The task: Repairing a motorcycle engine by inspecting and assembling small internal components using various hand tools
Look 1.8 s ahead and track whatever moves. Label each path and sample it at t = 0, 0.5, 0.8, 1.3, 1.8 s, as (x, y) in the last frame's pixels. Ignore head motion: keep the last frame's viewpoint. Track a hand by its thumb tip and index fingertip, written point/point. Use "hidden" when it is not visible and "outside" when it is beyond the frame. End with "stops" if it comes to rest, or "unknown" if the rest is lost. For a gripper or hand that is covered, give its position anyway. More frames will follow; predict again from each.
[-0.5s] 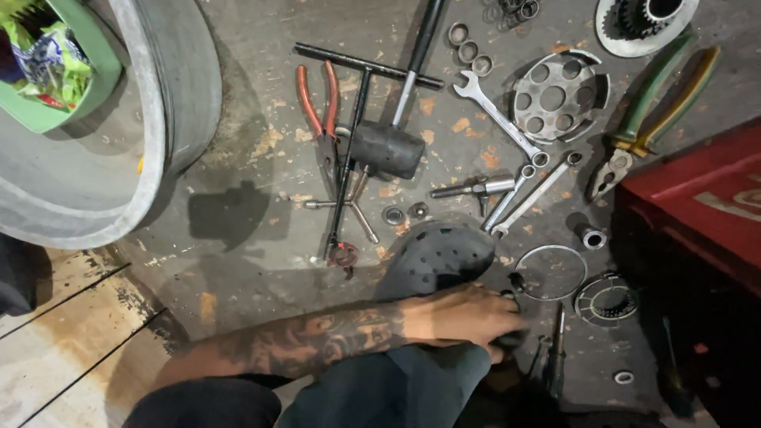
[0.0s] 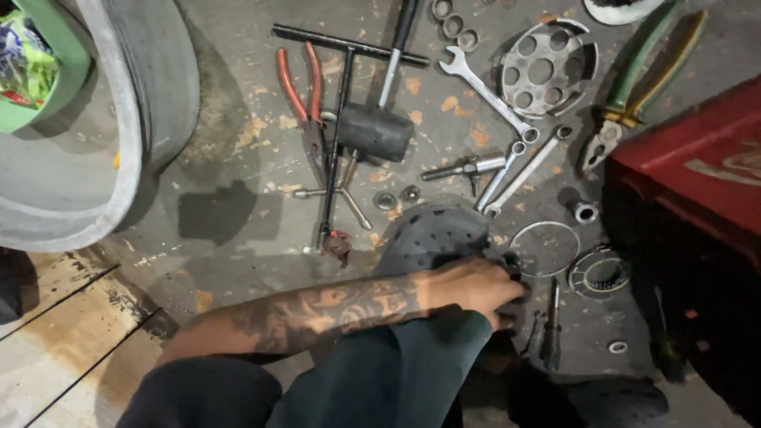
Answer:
dark slim metal tool: hidden (585, 379) (550, 371) (564, 366) (557, 379)
left hand: (504, 325)/(506, 299) (500, 300)/(506, 283) (501, 282)/(523, 269) (512, 269)/(531, 262) (515, 270)/(521, 266)

